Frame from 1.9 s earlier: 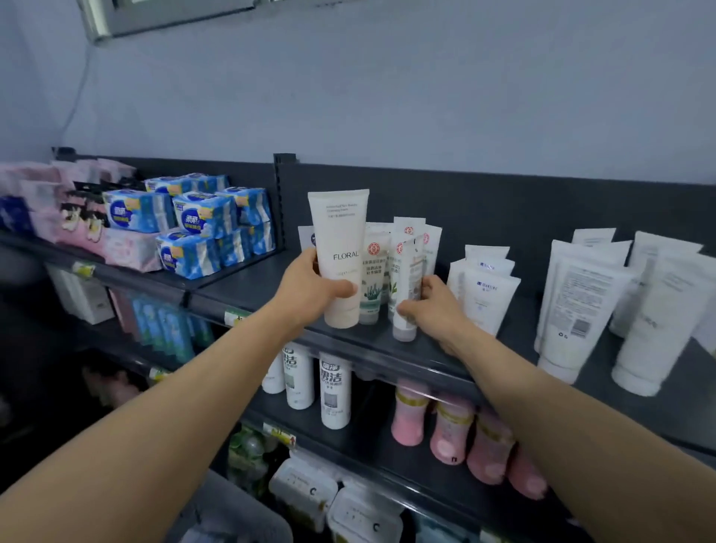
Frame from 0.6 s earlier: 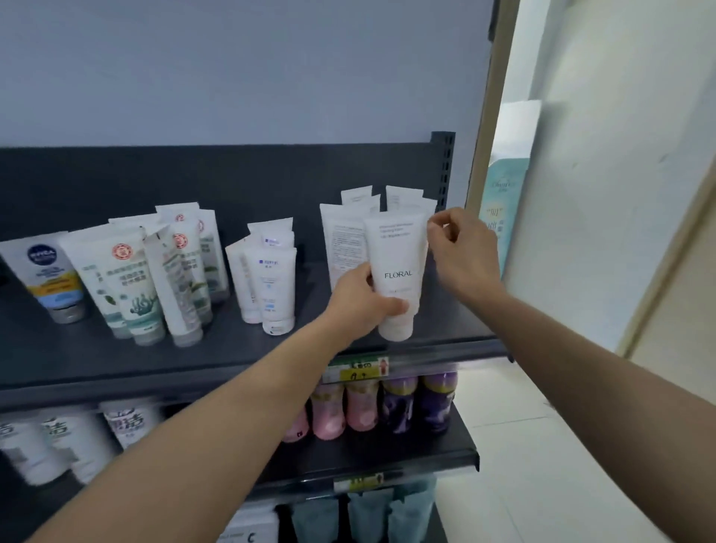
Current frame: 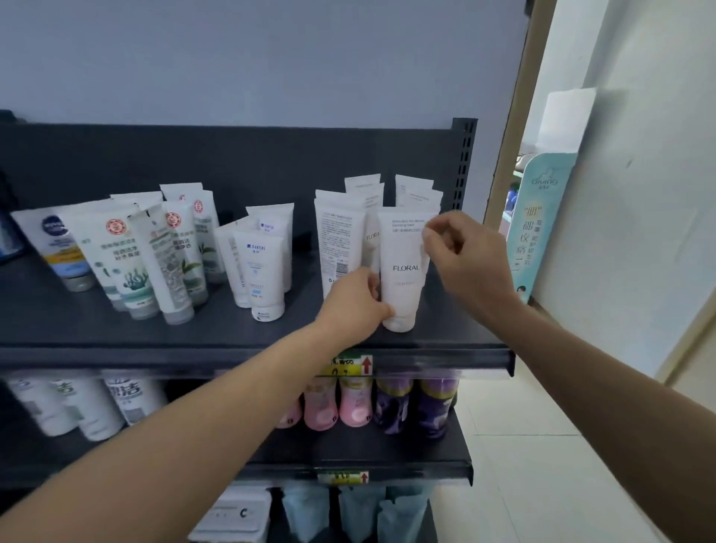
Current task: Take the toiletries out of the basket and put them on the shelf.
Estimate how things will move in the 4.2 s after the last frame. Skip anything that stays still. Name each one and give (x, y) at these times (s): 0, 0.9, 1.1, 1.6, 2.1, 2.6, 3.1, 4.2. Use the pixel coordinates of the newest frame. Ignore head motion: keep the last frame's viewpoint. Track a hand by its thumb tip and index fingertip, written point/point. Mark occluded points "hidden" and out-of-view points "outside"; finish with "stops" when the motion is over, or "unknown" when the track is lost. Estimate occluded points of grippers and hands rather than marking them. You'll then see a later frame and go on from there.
left hand: (394, 307)/(383, 288) outside outside outside outside outside outside outside
right hand: (427, 227)/(424, 233) outside outside outside outside outside outside outside

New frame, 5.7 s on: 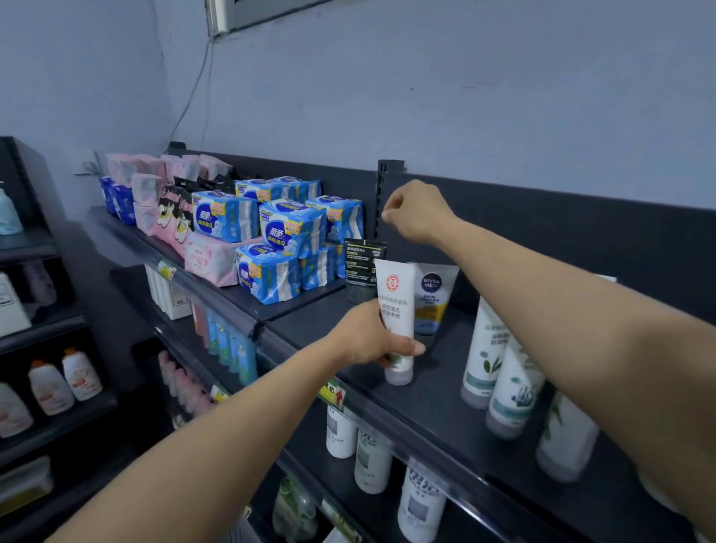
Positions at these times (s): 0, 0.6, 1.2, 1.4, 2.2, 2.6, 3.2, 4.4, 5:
white tube with green leaf and red logo: (396, 319) (425, 318) stops
black tube with lime green band: outside outside outside outside outside outside outside (222, 368) (225, 338)
white and blue tube with grey cap: outside outside outside outside outside outside (178, 407) (342, 285) (334, 285)
left hand: (423, 353)/(408, 326) (355, 356)/(348, 341) outside outside outside outside (153, 501)/(149, 495) (260, 364)/(248, 330) (243, 332)/(237, 306)
right hand: (392, 212)/(388, 221) (335, 210)/(330, 223) outside outside outside outside (176, 464)/(198, 412) (332, 281)/(337, 261) (326, 273)/(333, 261)

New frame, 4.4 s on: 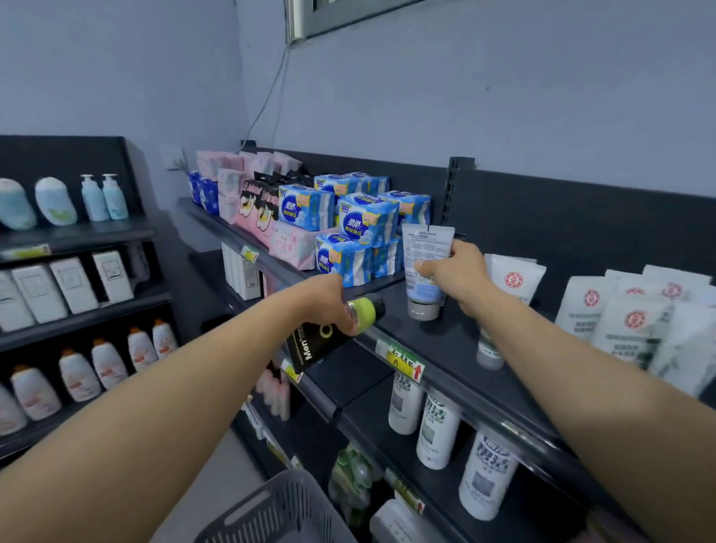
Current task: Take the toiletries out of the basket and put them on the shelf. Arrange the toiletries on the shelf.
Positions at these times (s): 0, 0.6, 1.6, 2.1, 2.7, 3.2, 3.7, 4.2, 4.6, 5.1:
black tube with lime green band: (330, 333) (333, 308) (391, 266) (395, 273) (394, 248) hidden hidden hidden hidden hidden
white and blue tube with grey cap: (425, 271) (418, 271) (431, 295) (432, 294) (441, 302) (441, 302) hidden hidden hidden hidden
left hand: (356, 333)/(342, 305) (342, 305)/(334, 284) (393, 249)/(390, 235) (400, 260)/(393, 236) (538, 230)/(566, 227) outside outside outside outside outside
right hand: (416, 267)/(420, 250) (412, 259)/(416, 249) (452, 268)/(443, 263) (456, 256)/(446, 250) (644, 265)/(631, 255) unknown

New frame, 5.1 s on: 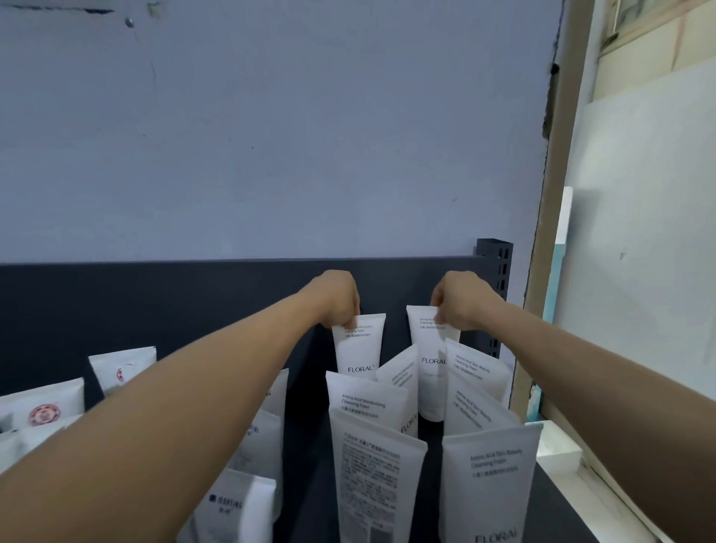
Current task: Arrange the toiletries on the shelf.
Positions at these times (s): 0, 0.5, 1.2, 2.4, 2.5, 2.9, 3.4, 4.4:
large white FLORAL tube: (359, 347) (354, 344) (368, 320) stops
large white FLORAL tube: (428, 353) (431, 356) (442, 332) stops
large white FLORAL tube: (402, 383) (402, 383) (406, 395) (358, 356) (357, 356) (361, 356) (365, 361) (376, 355)
large white FLORAL tube: (481, 367) (481, 367) (479, 375) (444, 355) (444, 355) (449, 354) (461, 364) (442, 368)
large white FLORAL tube: (472, 409) (472, 409) (472, 409) (472, 409) (472, 409) (472, 409) (472, 409) (494, 388)
left hand: (353, 322)/(357, 319) (343, 320)/(352, 315) (413, 370)/(401, 366) (360, 343)/(361, 337) (359, 343)/(360, 337) (353, 346)/(354, 335) (389, 338)/(380, 339) (371, 391)/(363, 372)
right hand: (443, 312)/(435, 312) (452, 311)/(438, 310) (457, 363)/(479, 360) (448, 328)/(440, 325) (450, 325)/(435, 322) (434, 309)/(426, 310) (426, 336)/(449, 352) (476, 332)/(474, 334)

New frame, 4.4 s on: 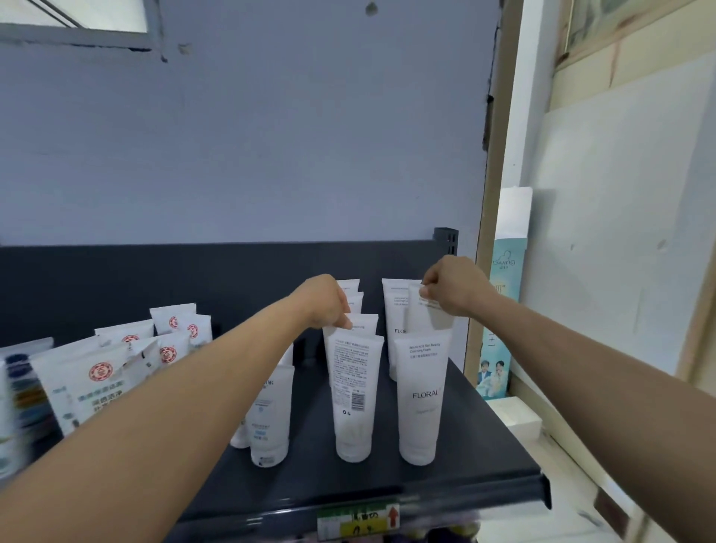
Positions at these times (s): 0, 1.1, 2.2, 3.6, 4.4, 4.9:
large white FLORAL tube: (422, 395) (422, 395) (425, 392) (438, 406) stops
large white FLORAL tube: (355, 394) (355, 394) (368, 407) (346, 417) stops
large white FLORAL tube: (354, 326) (351, 325) (346, 390) (346, 390) (341, 329) (336, 331)
large white FLORAL tube: (428, 315) (426, 320) (419, 331) (419, 331) (420, 326) (416, 327)
left hand: (352, 323)/(347, 314) (347, 320)/(346, 317) (368, 347)/(365, 351) (358, 339)/(354, 341) (337, 329)/(335, 322) (327, 335)/(332, 330)
right hand: (421, 284)/(421, 288) (410, 307)/(406, 310) (421, 333)/(430, 325) (409, 280)/(431, 299) (417, 320)/(423, 323) (411, 320)/(408, 317)

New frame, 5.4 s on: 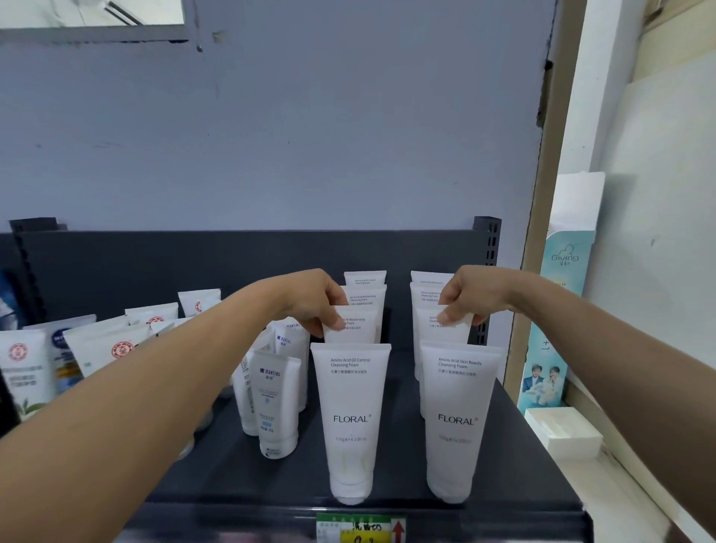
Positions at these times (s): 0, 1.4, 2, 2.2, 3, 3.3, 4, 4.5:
large white FLORAL tube: (354, 325) (342, 336) stops
large white FLORAL tube: (442, 328) (428, 372) stops
small white tube with blue logo: hidden hidden (289, 319) (284, 319) (278, 296) (260, 286) (260, 286) hidden
small white tube with blue logo: (288, 338) (288, 338) (288, 338) (288, 338) (287, 339) (292, 336) (273, 319) hidden
small white tube with blue logo: (245, 394) (245, 394) (245, 394) (245, 394) (245, 394) (245, 394) (245, 394) (251, 378)
left hand: (345, 326)/(350, 322) (345, 275)/(347, 277) (269, 324)/(263, 321) (267, 320)/(265, 317) (273, 316)/(276, 320) (279, 312)/(282, 316) (265, 293)/(268, 293) (242, 274)/(247, 278)
right hand: (434, 316)/(440, 320) (422, 252)/(415, 252) (293, 300)/(290, 293) (297, 316)/(293, 308) (310, 297)/(316, 294) (302, 281)/(311, 282) (285, 294)/(290, 297) (265, 333)/(267, 338)

